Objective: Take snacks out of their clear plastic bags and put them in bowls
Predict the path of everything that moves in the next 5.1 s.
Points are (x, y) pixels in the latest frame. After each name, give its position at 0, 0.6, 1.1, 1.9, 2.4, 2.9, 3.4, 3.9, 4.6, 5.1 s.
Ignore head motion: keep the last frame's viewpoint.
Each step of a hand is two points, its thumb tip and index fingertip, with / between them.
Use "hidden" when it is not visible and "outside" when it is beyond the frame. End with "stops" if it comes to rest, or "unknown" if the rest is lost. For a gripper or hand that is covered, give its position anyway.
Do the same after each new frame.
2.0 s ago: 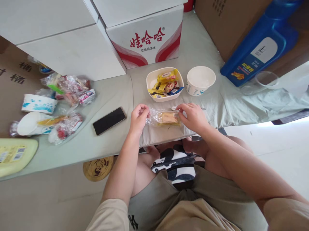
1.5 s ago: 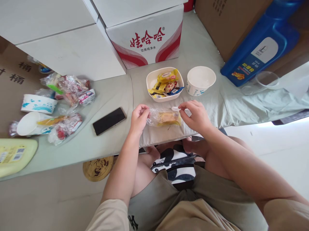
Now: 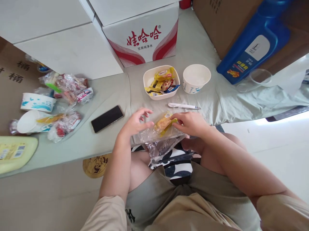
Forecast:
yellow snack packet: (165, 124) (162, 113) (176, 97) (153, 84) stops
clear plastic bag: (155, 136) (156, 130) (143, 116) (147, 120) (155, 126) (149, 121) (157, 121) stops
left hand: (154, 123)/(152, 115) (154, 112)/(150, 113) (125, 106)/(122, 113) (120, 103)/(129, 121) (126, 103)/(130, 121) (117, 101)/(126, 115) (138, 101)/(142, 108) (146, 107)/(142, 109) (144, 107)/(140, 106) (136, 103)/(133, 102)
right hand: (174, 124)/(171, 120) (165, 125)/(163, 113) (175, 105)/(177, 99) (161, 115)/(162, 104) (162, 114)/(161, 110) (171, 103)/(163, 107) (168, 109)/(172, 109) (172, 107)/(174, 105) (176, 104)/(178, 101) (174, 105)/(176, 98)

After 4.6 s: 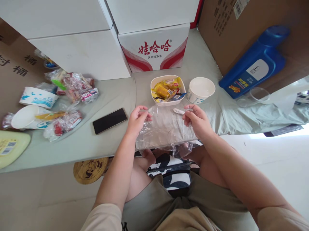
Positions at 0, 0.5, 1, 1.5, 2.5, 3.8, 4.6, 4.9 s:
clear plastic bag: (165, 127) (163, 127) (160, 126) (163, 126) (162, 130) (153, 140) (166, 117) (166, 118)
left hand: (151, 112)/(146, 110) (144, 107)/(140, 107) (135, 111)/(135, 109) (146, 116)/(145, 108) (145, 113)/(142, 116) (149, 113)/(152, 114) (158, 122)/(159, 111) (152, 116)/(152, 108)
right hand: (184, 112)/(185, 109) (181, 112)/(183, 106) (185, 114)/(188, 111) (184, 115)/(181, 108) (187, 116)/(188, 119) (164, 145)/(164, 139) (172, 115)/(175, 113) (177, 113)/(179, 103)

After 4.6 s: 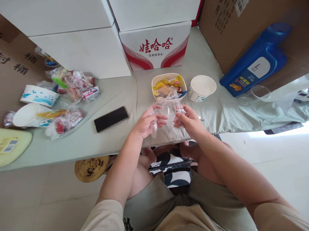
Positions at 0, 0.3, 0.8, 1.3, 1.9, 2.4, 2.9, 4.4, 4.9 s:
clear plastic bag: (167, 114) (167, 115) (167, 120) (170, 124) (171, 125) (170, 121) (163, 116) (206, 81) (203, 87)
left hand: (159, 119)/(160, 108) (154, 113)/(153, 106) (170, 127)/(168, 115) (169, 124)/(168, 123) (166, 124)/(165, 123) (164, 114)/(163, 117) (166, 118)/(166, 109) (199, 78)/(201, 77) (197, 90)/(196, 92)
right hand: (173, 113)/(177, 110) (179, 110)/(180, 100) (171, 123)/(169, 121) (171, 124)/(170, 112) (180, 118)/(180, 117) (179, 123)/(179, 120) (167, 131)/(162, 127) (172, 128)/(167, 127) (172, 129)/(166, 128)

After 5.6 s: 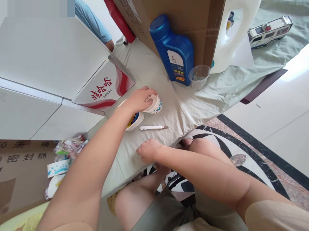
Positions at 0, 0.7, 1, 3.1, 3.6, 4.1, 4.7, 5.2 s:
clear plastic bag: (153, 101) (150, 103) (148, 105) hidden hidden hidden (138, 109) (138, 109)
red and white snack in clear plastic: (81, 174) (81, 174) hidden (86, 177) (77, 174) (126, 144) (133, 140) (133, 144)
right hand: (143, 157)/(141, 155) (144, 156)/(143, 155) (145, 155)/(143, 155) (91, 176)/(87, 173) (84, 177)/(78, 173) (135, 151)/(129, 143) (136, 149)/(135, 140) (137, 142)/(138, 142)

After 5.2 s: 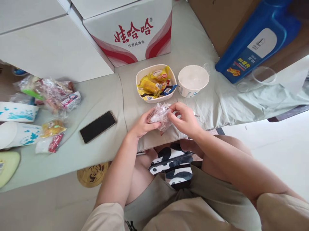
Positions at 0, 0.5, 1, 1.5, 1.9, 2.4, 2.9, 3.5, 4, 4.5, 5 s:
white utility knife: (196, 114) (196, 114) (196, 114) (196, 114) (196, 114) (196, 114) (196, 114) (196, 114) (174, 109) (182, 105) (177, 111)
red and white snack in clear plastic: (160, 116) (156, 109) (159, 113) (157, 115) (158, 117) (158, 117) (157, 118) (157, 118) (146, 113) (148, 114) (151, 113)
left hand: (163, 124)/(162, 110) (155, 117)/(152, 103) (158, 120)/(157, 108) (156, 114)/(154, 108) (157, 115)/(154, 110) (157, 116)/(155, 111) (158, 118)/(157, 112) (157, 120)/(154, 111) (145, 111)/(143, 105) (149, 113)/(144, 108) (156, 115)/(150, 109)
right hand: (169, 115)/(170, 116) (164, 118)/(166, 116) (166, 114)/(167, 116) (164, 120)/(164, 122) (164, 119)/(159, 115) (166, 118)/(162, 118) (165, 120)/(162, 119) (172, 112)/(169, 112) (178, 111)/(175, 108) (181, 99)/(184, 99) (173, 102)/(174, 106)

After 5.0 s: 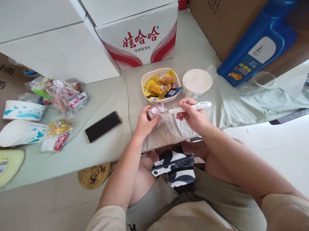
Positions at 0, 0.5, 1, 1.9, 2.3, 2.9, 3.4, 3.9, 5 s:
white utility knife: (187, 108) (183, 112) (180, 115) (178, 116) (177, 117) (179, 117) (186, 114) (190, 102) (195, 103)
red and white snack in clear plastic: (156, 114) (158, 115) (157, 114) (158, 114) (158, 114) (158, 114) (158, 114) (160, 116) (163, 118)
left hand: (161, 115)/(156, 109) (161, 116)/(159, 109) (161, 117)/(159, 109) (161, 116)/(158, 110) (161, 116)/(159, 110) (162, 117)/(159, 110) (161, 117)/(159, 111) (160, 116)/(158, 110) (166, 121)/(162, 113)
right hand: (179, 102)/(179, 106) (172, 112)/(171, 111) (171, 115)/(170, 112) (168, 118)/(167, 114) (168, 120)/(166, 116) (169, 119)/(168, 115) (176, 114)/(176, 114) (184, 104)/(190, 106) (173, 113)/(174, 113)

